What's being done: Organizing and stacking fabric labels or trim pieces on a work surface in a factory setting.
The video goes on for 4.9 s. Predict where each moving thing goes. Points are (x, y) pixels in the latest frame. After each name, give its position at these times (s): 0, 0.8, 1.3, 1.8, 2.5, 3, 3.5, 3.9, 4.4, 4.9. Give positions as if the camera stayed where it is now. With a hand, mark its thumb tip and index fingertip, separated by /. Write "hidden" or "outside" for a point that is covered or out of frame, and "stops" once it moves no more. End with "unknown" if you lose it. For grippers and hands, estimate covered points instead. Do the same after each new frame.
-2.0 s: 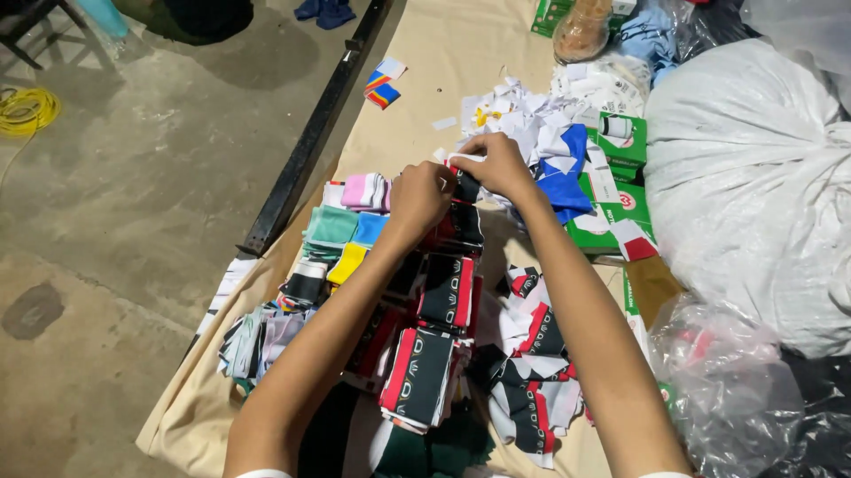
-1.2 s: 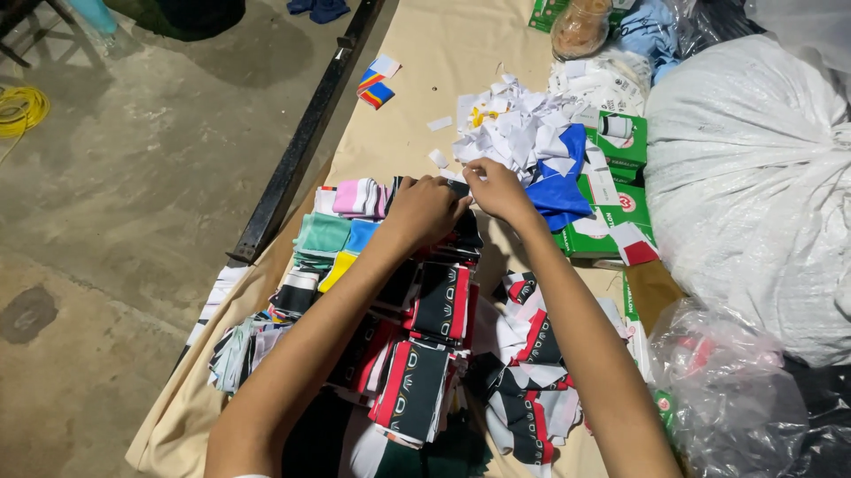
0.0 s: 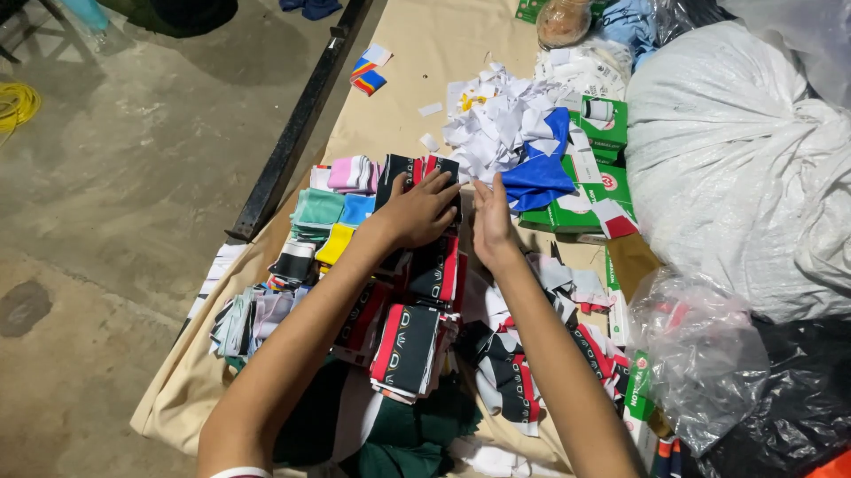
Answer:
bunch of black, red and white fabric trim strips: hidden hidden (561, 311) (576, 329) (570, 323) (571, 326) (589, 346) (593, 345) (611, 314) (577, 342)
left hand: (455, 209)/(459, 187) (571, 286)/(562, 271) (555, 313)/(549, 300) (574, 328)/(587, 312) (563, 331)/(564, 302) (548, 343)/(546, 302) (579, 345)/(594, 325) (588, 350)/(584, 343) (591, 345)/(594, 315) (585, 344)/(578, 334)
right hand: (501, 172)/(479, 179) (567, 353)/(577, 292) (566, 340)/(567, 330) (578, 339)/(578, 335) (575, 338)/(577, 319) (575, 333)/(578, 326) (589, 336)/(589, 332) (621, 333)/(623, 332) (668, 296)/(667, 289) (600, 330)/(601, 329)

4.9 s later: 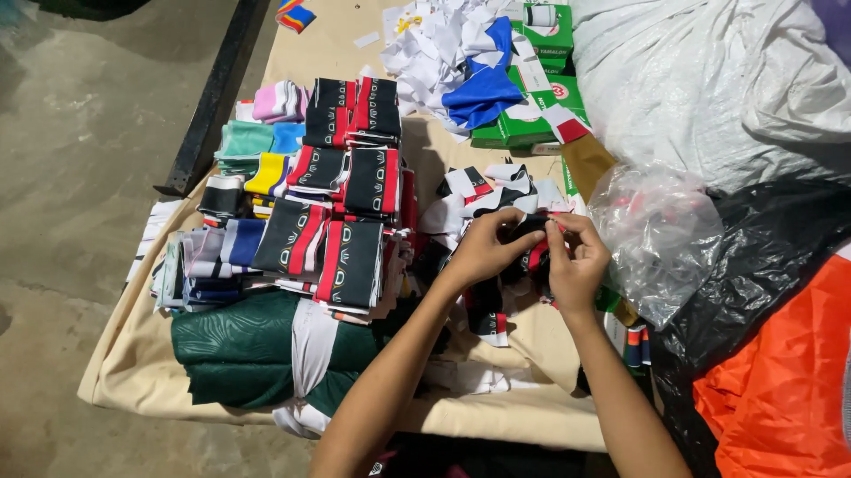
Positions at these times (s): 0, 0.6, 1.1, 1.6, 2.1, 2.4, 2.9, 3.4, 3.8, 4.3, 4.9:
bunch of black, red and white fabric trim strips: (532, 239) (520, 227) (542, 231) (526, 223) (526, 225) (524, 219) (519, 228) (522, 231) (519, 228) (513, 216) (529, 217)
left hand: (539, 238)/(533, 231) (508, 200)/(514, 200) (530, 215)/(501, 236) (506, 203)/(509, 189) (509, 220)/(499, 181) (507, 223)/(504, 168) (497, 201)/(479, 155) (494, 196)/(483, 160) (509, 223)/(496, 157) (505, 227)/(497, 156) (481, 188)/(447, 146)
right hand: (553, 222)/(554, 221) (535, 237)/(530, 244) (561, 224)/(565, 205) (528, 243)/(537, 249) (537, 232)/(546, 225) (533, 228)/(539, 224) (544, 236)/(551, 245) (540, 234)/(551, 229) (539, 232)/(552, 229) (555, 232)/(558, 214) (570, 229)/(564, 226)

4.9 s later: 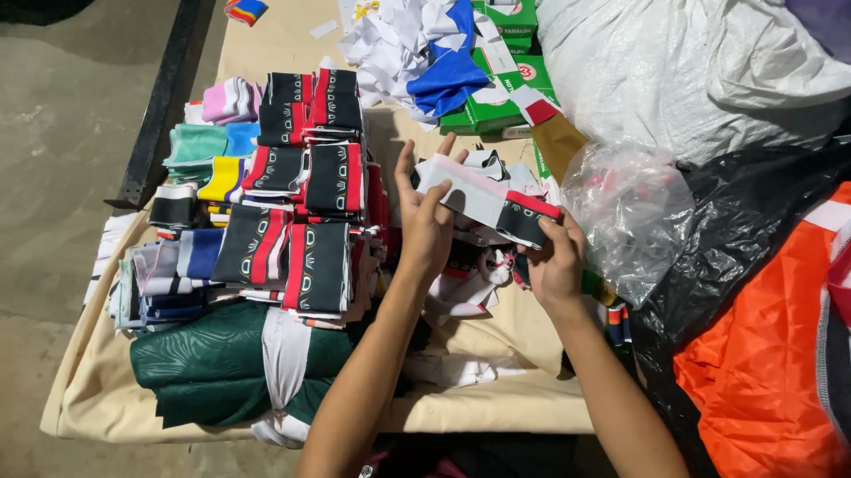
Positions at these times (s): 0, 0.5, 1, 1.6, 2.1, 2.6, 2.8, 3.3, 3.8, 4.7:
bunch of black, red and white fabric trim strips: (503, 208) (504, 212) (486, 199) (524, 215) (518, 211) (532, 214) (532, 214) (557, 231) (516, 225) (501, 209)
left hand: (450, 183)/(411, 141) (491, 205)/(465, 151) (484, 212)/(444, 148) (480, 189)/(474, 163) (457, 182)/(449, 153) (514, 226)/(523, 177) (521, 228)/(522, 176) (556, 296)/(574, 238) (499, 245)/(509, 201) (490, 191)/(505, 196)
right hand: (545, 217)/(539, 214) (526, 216)/(526, 222) (520, 214)/(525, 198) (542, 213)/(540, 213) (534, 216)/(539, 220) (521, 217)/(525, 225) (522, 222)/(519, 216) (558, 209)/(533, 220) (535, 208)/(525, 210) (523, 211)/(514, 212)

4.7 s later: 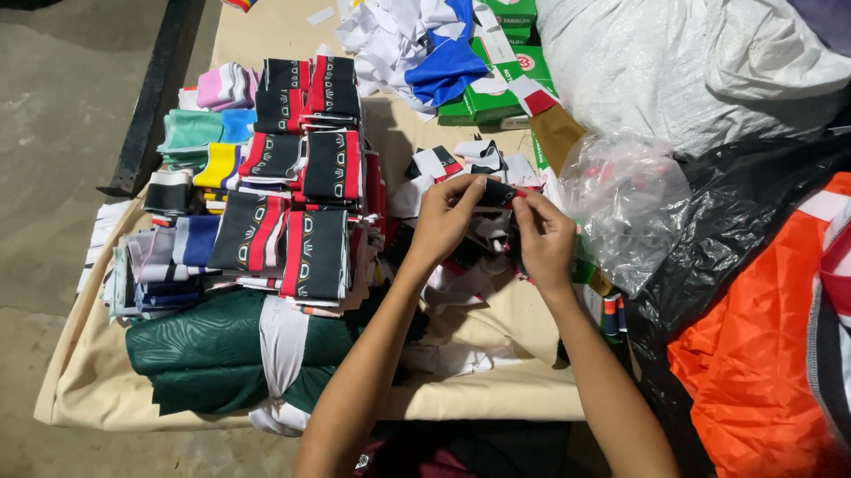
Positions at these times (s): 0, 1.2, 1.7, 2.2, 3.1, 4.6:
bunch of black, red and white fabric trim strips: (496, 197) (600, 270) (535, 211) (480, 252) (512, 204) (488, 203)
left hand: (485, 179)/(499, 184) (606, 248)/(628, 268) (507, 197)/(512, 127) (474, 187)/(489, 194) (456, 166)/(503, 195) (489, 218)/(486, 230)
right hand: (517, 199)/(509, 200) (553, 183)/(499, 194) (628, 143)/(512, 136) (541, 140)/(521, 144) (539, 171)/(519, 172) (496, 223)/(492, 165)

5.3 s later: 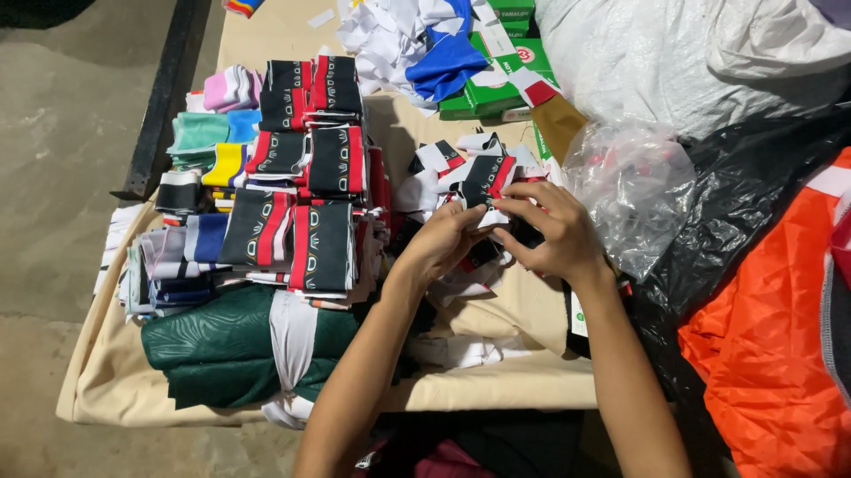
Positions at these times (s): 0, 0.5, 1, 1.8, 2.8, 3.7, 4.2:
bunch of black, red and white fabric trim strips: (488, 186) (486, 192) (494, 218) (528, 177) (497, 226) (497, 229) (490, 230)
left hand: (484, 205)/(482, 215) (481, 196)/(478, 203) (470, 170)/(474, 170) (487, 216)/(524, 180) (455, 171)/(518, 200) (473, 180)/(518, 214) (486, 189)/(503, 222)
right hand: (494, 225)/(492, 206) (488, 238)/(484, 237) (552, 272)/(546, 270) (612, 94)/(596, 92) (502, 201)/(503, 201) (508, 206)/(505, 205) (500, 245)/(498, 244)

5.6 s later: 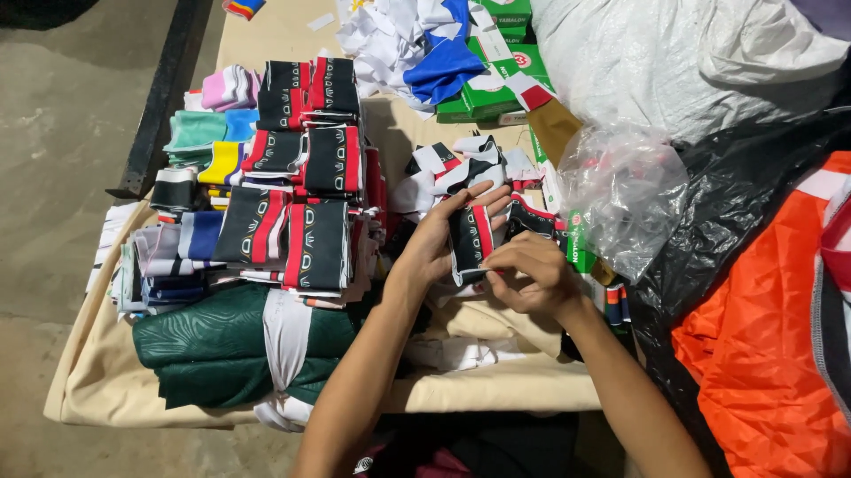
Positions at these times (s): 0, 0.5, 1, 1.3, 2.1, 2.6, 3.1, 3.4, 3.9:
bunch of black, red and white fabric trim strips: (472, 239) (485, 240) (504, 233) (490, 213) (220, 85) (225, 92) stops
left hand: (469, 191)/(494, 182) (479, 181)/(501, 192) (491, 190)/(491, 169) (489, 220)/(483, 198) (211, 97)/(219, 94) (220, 104)/(213, 97) (232, 103)/(222, 97) (225, 104)/(218, 91) (445, 227)/(438, 207)
right hand: (486, 273)/(484, 272) (493, 225)/(491, 222) (501, 230)/(502, 221) (512, 204)/(514, 197) (208, 60)/(206, 59) (219, 69)/(212, 59) (220, 79)/(221, 75) (292, 96)/(291, 94) (463, 224)/(457, 195)

